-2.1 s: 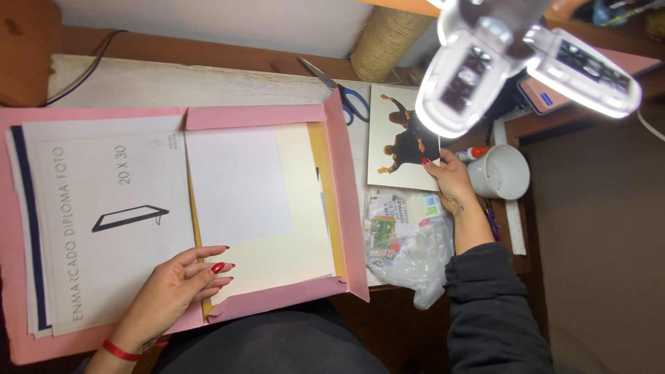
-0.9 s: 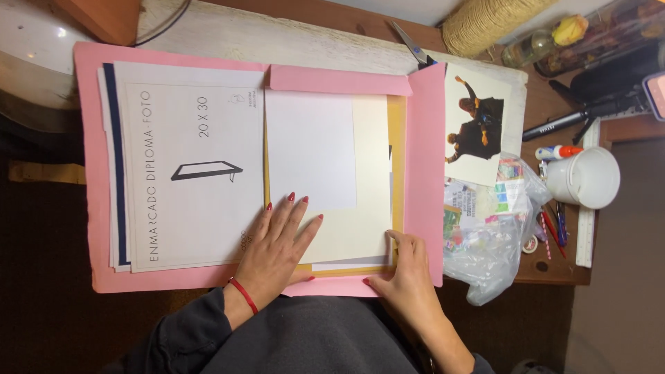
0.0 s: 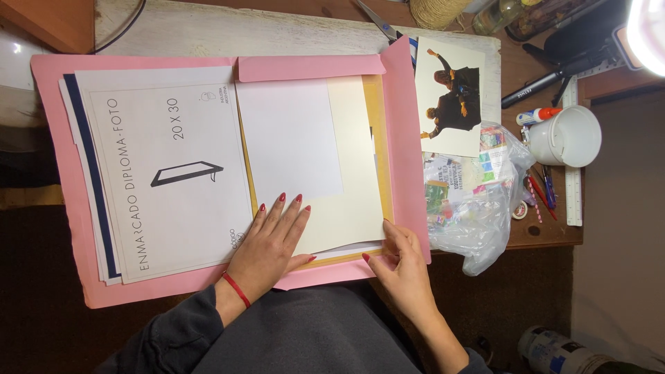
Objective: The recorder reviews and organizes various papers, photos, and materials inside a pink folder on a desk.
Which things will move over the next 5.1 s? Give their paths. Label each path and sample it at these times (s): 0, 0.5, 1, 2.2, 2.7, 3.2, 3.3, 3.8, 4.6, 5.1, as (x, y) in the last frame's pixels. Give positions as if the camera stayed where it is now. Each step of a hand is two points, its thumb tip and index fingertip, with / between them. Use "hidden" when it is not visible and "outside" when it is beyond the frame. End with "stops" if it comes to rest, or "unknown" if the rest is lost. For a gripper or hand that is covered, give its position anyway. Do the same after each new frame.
cream L-shaped cardstock: (351, 206) (344, 195) (319, 169) (321, 166) (317, 166) (309, 157) (296, 141) (237, 131) (237, 129) (189, 114)
white paper sheets: (298, 151) (298, 151) (298, 151) (298, 151) (295, 151) (299, 149) (311, 163) (281, 130) (269, 142) (272, 141)
left hand: (315, 261)/(305, 207) (305, 250)/(300, 202) (270, 219)/(283, 187) (267, 217)/(283, 181) (263, 219)/(279, 182) (258, 214)/(273, 179) (248, 208)/(256, 191) (225, 209)/(240, 193) (241, 210)/(240, 214) (211, 201)/(204, 237)
right hand: (368, 256)/(387, 221) (387, 217)/(371, 204) (368, 253)/(369, 240) (365, 231)/(377, 215) (361, 232)/(372, 204) (364, 227)/(378, 198) (367, 226)/(383, 193) (275, 274)/(317, 190) (312, 232)/(342, 175) (356, 202)/(351, 188)

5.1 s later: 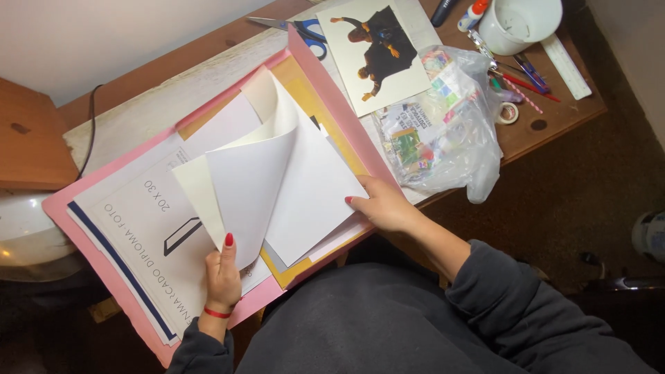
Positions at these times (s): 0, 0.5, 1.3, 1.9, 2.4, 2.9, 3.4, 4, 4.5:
paper stack with printed diploma frame sheet: (161, 234) (161, 234) (161, 234) (161, 234) (161, 234) (161, 234) (161, 234) (175, 231) (205, 220)
cream L-shaped cardstock: (203, 182) (256, 177) (316, 207) (308, 204) (309, 207) (307, 204) (309, 204) (274, 214) (274, 214)
left hand: (228, 239)/(236, 271) (247, 247)/(253, 263) (317, 262)/(292, 218) (321, 259)/(289, 203) (321, 264)/(297, 204) (325, 263)/(299, 204) (328, 261)/(300, 212) (218, 251)/(190, 250) (225, 240)/(218, 236)
right hand: (347, 199)/(346, 189) (354, 221)/(360, 208) (379, 186)/(373, 182) (358, 174)/(365, 156) (350, 163)/(353, 143) (343, 159)/(349, 134) (353, 166)/(357, 142) (277, 214)/(268, 186) (272, 223)/(265, 189)

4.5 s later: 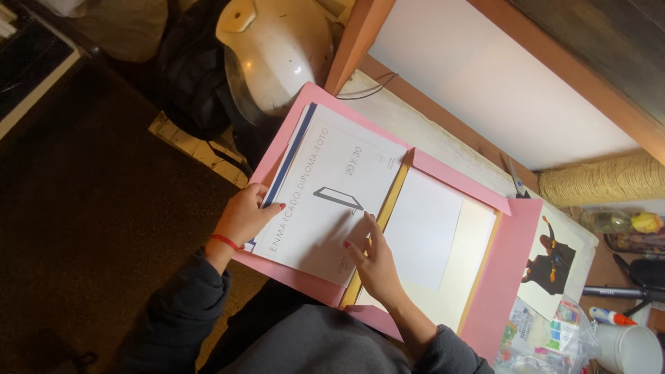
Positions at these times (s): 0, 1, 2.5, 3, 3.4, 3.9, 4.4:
paper stack with printed diploma frame sheet: (328, 199) (315, 197) (427, 258) (415, 246) (441, 249) (388, 231) (383, 253)
left hand: (281, 206)/(266, 188) (269, 226)/(272, 187) (389, 246)/(389, 198) (407, 228)/(422, 198) (407, 224)/(421, 204) (349, 171)/(374, 196) (361, 227)/(361, 203)
right hand: (349, 246)/(365, 213) (385, 182)/(379, 178) (458, 266)/(463, 232) (454, 218)/(433, 199) (452, 205)/(431, 186) (453, 210)/(440, 200) (427, 234)/(427, 230)

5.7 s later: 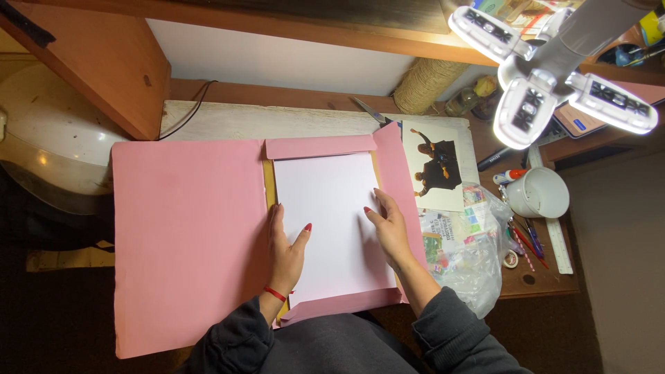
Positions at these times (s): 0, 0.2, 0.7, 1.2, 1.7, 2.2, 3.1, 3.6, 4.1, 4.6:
paper stack with printed diploma frame sheet: (332, 224) (331, 224) (343, 202) stops
clear plastic bag of paper cutouts: (462, 241) (462, 241) (462, 241) (458, 220) (530, 231) (583, 256) (347, 218) (363, 211) (364, 225) (364, 235)
left hand: (308, 227)/(280, 205) (304, 226)/(274, 201) (358, 224)/(352, 187) (392, 238)/(388, 206) (384, 235)/(381, 213) (393, 239)/(389, 217) (313, 259)/(307, 240) (329, 205)/(335, 190) (357, 212)/(360, 182) (364, 195)/(363, 177)
right hand: (368, 211)/(376, 189) (365, 216)/(374, 192) (483, 254)/(510, 243) (466, 229)/(476, 227) (533, 240)/(528, 227) (608, 267)/(577, 235) (373, 203)/(369, 180) (386, 207)/(394, 178) (377, 227)/(401, 192) (387, 208)/(391, 197)

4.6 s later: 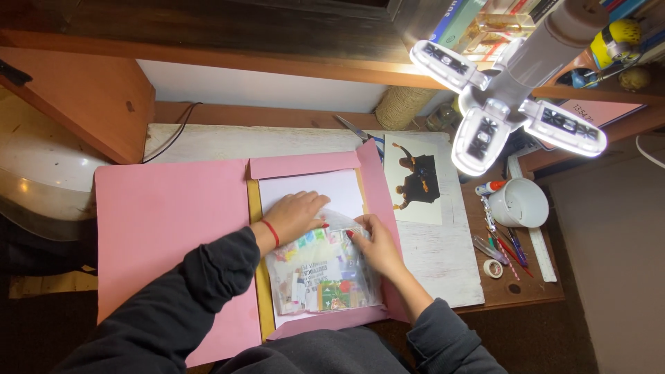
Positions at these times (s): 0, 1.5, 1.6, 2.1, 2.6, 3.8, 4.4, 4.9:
pink folder: (258, 244) (262, 244) (263, 242) (258, 250) (261, 241) (285, 247) (269, 239) (372, 285)
clear plastic bag of paper cutouts: (320, 265) (308, 253) (308, 253) (308, 253) (308, 253) hidden hidden hidden
left hand: (325, 222)/(325, 203) (280, 192)/(269, 168) (225, 204)/(208, 183) (126, 339)/(99, 341) (116, 363)/(105, 371) (246, 297)/(245, 286) (231, 308)/(224, 278) (309, 328)/(311, 289)
right hand: (350, 234)/(355, 223) (345, 268)/(347, 238) (345, 268)/(349, 237) (339, 269)/(342, 240) (354, 253)/(360, 230) (339, 254)/(342, 235) (343, 300)/(332, 266) outside/(413, 346)

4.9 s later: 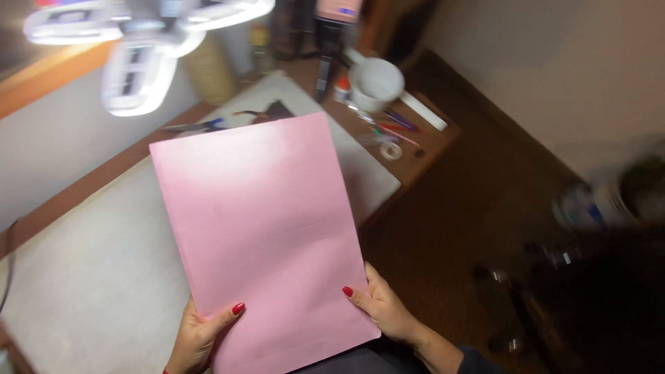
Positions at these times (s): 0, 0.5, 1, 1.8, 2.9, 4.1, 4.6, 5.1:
pink folder: (268, 241) (470, 331) outside outside outside hidden hidden hidden
left hand: (240, 307)/(231, 277) (411, 348)/(419, 316) outside outside outside unknown
right hand: (347, 292)/(341, 266) outside outside outside outside (377, 329)/(373, 323) (308, 87)/(304, 77) (276, 61)/(268, 40)

